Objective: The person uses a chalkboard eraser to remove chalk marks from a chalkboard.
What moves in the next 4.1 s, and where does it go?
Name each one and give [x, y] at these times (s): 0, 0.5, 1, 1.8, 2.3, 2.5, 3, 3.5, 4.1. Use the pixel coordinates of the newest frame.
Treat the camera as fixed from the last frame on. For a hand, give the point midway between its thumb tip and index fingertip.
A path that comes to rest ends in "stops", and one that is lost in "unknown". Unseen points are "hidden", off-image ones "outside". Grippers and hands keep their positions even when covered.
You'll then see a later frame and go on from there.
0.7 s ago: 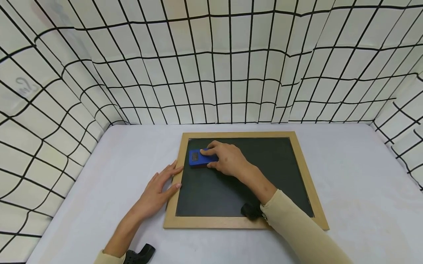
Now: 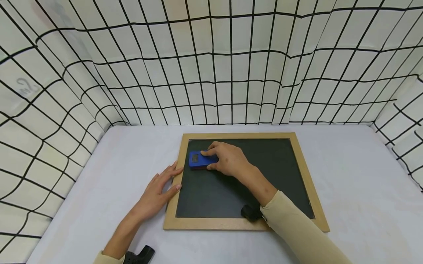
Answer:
blue chalkboard eraser: [202, 159] [219, 151] [252, 150] [276, 148] [324, 146] [331, 153] [339, 158] [342, 158] [357, 162]
right hand: [196, 160] [212, 152] [245, 151] [269, 148] [313, 148] [320, 153] [329, 158] [333, 158] [350, 162]

